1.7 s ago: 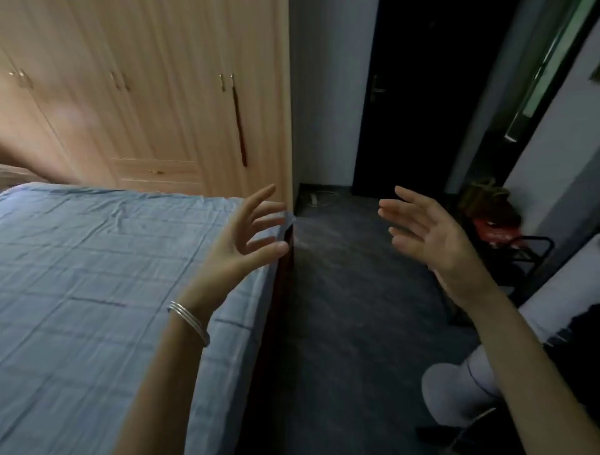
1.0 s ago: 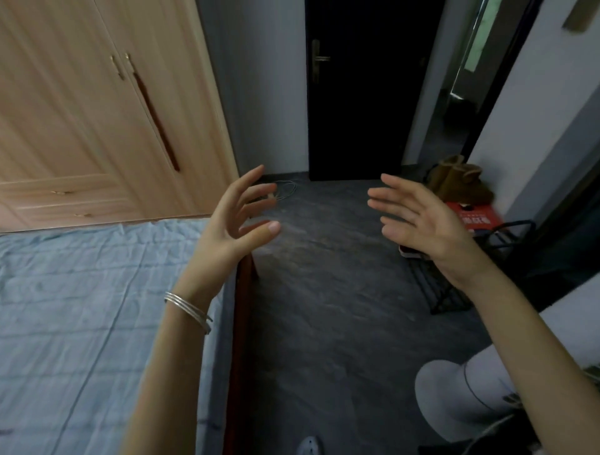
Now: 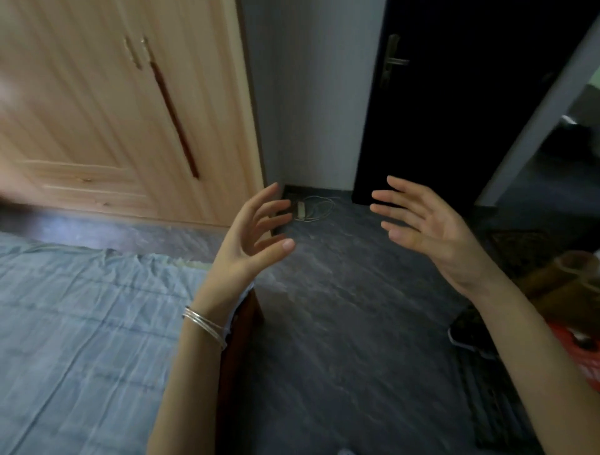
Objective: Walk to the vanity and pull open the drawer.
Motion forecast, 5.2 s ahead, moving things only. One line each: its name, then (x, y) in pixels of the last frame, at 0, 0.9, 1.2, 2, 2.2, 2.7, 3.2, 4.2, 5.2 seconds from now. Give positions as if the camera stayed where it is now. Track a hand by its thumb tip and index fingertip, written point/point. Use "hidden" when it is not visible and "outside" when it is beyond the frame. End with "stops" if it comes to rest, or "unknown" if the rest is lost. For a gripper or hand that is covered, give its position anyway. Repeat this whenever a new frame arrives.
left hand: (301, 240)/(279, 185) (185, 131)/(171, 116) (190, 118)/(175, 108) (181, 89)/(158, 87) (158, 85)/(135, 82) (92, 79)/(69, 74) (49, 76)/(24, 74) outside outside
right hand: (383, 231)/(385, 180) (218, 120)/(216, 103) (210, 110)/(205, 95) (191, 89)/(178, 80) (166, 83)/(155, 72) (103, 77)/(89, 66) (59, 70)/(41, 61) outside outside

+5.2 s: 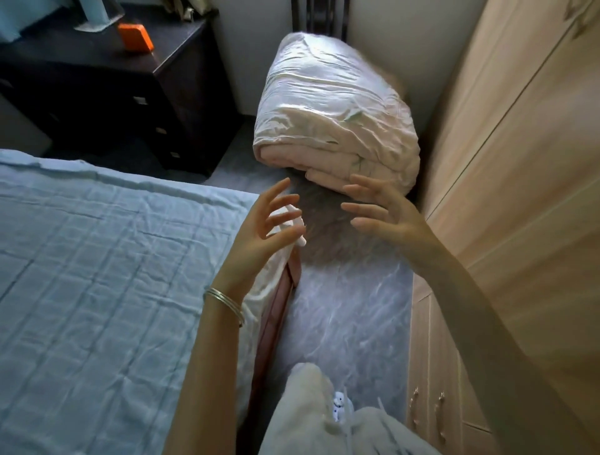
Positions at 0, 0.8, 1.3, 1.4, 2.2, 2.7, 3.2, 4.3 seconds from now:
left hand: (306, 227)/(291, 182) (281, 76)/(273, 58) (301, 28)/(286, 18) (301, 27)/(285, 16) (222, 9)/(203, 5) (157, 9)/(137, 5) outside (38, 23)/(28, 20)
right hand: (349, 222)/(352, 177) (305, 80)/(306, 57) (317, 23)/(311, 9) (318, 15)/(310, 4) (236, 7)/outside (169, 10)/outside (127, 2)/outside (51, 17)/(44, 10)

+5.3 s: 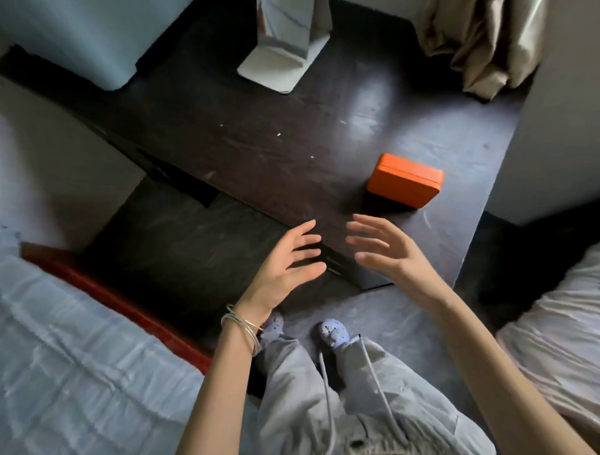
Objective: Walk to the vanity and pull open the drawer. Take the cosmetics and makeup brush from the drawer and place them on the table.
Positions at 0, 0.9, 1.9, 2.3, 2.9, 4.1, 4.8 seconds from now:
dark wooden drawer: (339, 255) (339, 255) (339, 252) (339, 255) (326, 290) (321, 297) (321, 297)
round jar with clear lid: hidden hidden hidden hidden (303, 289) (303, 289) (322, 274)
left hand: (326, 268)/(319, 223) (269, 289)/(284, 248) (301, 275)/(308, 251) (302, 278)/(309, 250) (289, 307)/(299, 279) (283, 306)/(291, 278) (289, 285)/(296, 256)
right hand: (356, 259)/(351, 219) (298, 300)/(319, 268) (323, 259)/(330, 257) (331, 261)/(335, 258) (307, 311)/(311, 304) (297, 300)/(321, 287) (315, 285)/(334, 259)

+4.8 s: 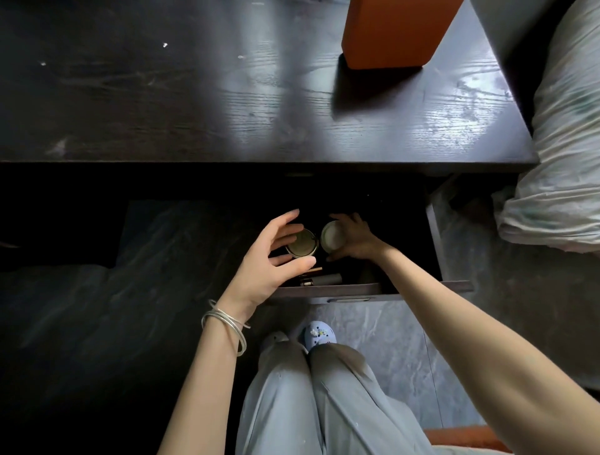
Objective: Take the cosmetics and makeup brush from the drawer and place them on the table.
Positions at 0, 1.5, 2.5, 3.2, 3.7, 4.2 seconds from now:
round jar with clear lid: (334, 236) (333, 91) stops
round gold jar: (302, 243) (302, 243) (301, 242) (304, 234) (390, 142) (394, 115)
left hand: (316, 259)/(301, 209) (314, 122)/(296, 63) (296, 260)/(278, 209) (291, 258)/(275, 207) (351, 201)/(335, 124) (361, 175)/(347, 108)
right hand: (327, 260)/(331, 215) (323, 120)/(339, 46) (307, 258)/(300, 218) (307, 257)/(298, 212) (390, 174)/(422, 72) (392, 142)/(424, 57)

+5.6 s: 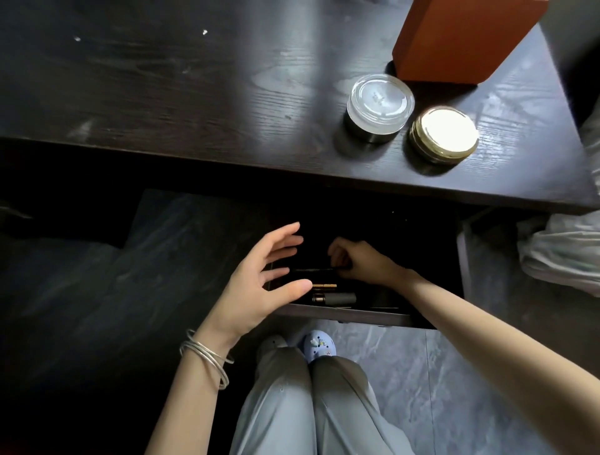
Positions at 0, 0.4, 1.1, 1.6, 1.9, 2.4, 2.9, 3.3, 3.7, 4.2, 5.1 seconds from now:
thin black makeup brushes: (337, 268) (374, 241) (494, 136) (519, 137) stops
gold lipstick tube: (321, 286) (321, 286) (321, 286) (321, 286) (321, 286) (310, 284) (318, 251) (282, 121) (278, 114) (272, 105) (272, 105)
left hand: (311, 285)/(302, 226) (323, 294)/(311, 205) (469, 213)/(467, 132) (424, 261)/(413, 178) (314, 322)/(304, 246) (297, 300)/(290, 240) (302, 299)/(293, 218) (258, 178)/(236, 76) (267, 161)/(251, 85) (279, 183)/(269, 104) (318, 310)/(308, 253)
right hand: (340, 273)/(331, 255) (379, 249)/(379, 217) (496, 139)/(506, 112) (476, 191)/(488, 166) (348, 277)/(341, 259) (321, 287)/(314, 272) (331, 260)/(324, 241) (296, 137)/(291, 119) (281, 124)/(279, 108) (310, 143)/(309, 103) (344, 302)/(332, 280)

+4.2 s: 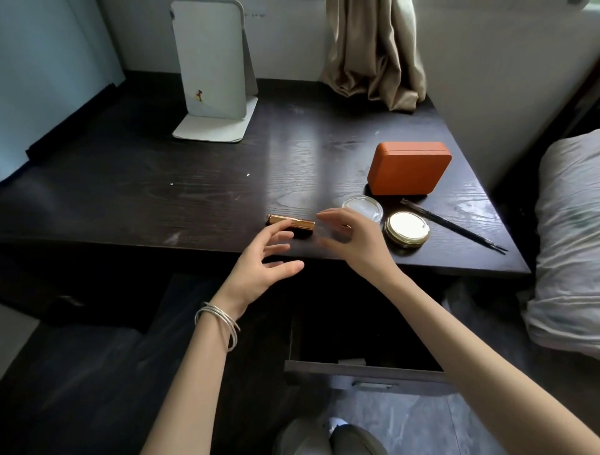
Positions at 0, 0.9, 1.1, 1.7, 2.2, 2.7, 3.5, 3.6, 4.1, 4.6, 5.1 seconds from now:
pale blue lipstick tube: (350, 362) (345, 365) (345, 365) (367, 294) (396, 193) (387, 199) (390, 204) (390, 204) (390, 204) (390, 204) hidden
left hand: (301, 264)/(294, 220) (331, 359)/(321, 315) (333, 357)/(322, 314) (343, 327)/(330, 272) (364, 248)/(357, 203) (366, 259)/(357, 216) (342, 338)/(332, 289) (339, 339)/(328, 294) (333, 342)/(325, 299) (347, 352)/(339, 308) (348, 348)/(340, 307)
right hand: (318, 238)/(316, 216) (354, 365)/(342, 346) (351, 365)/(340, 349) (377, 304)/(368, 282) (403, 203)/(404, 186) (396, 203)/(396, 191) (363, 330)/(356, 309) (360, 341)/(350, 319) (367, 367)/(350, 350) (377, 365)/(361, 359) (371, 364)/(361, 363)

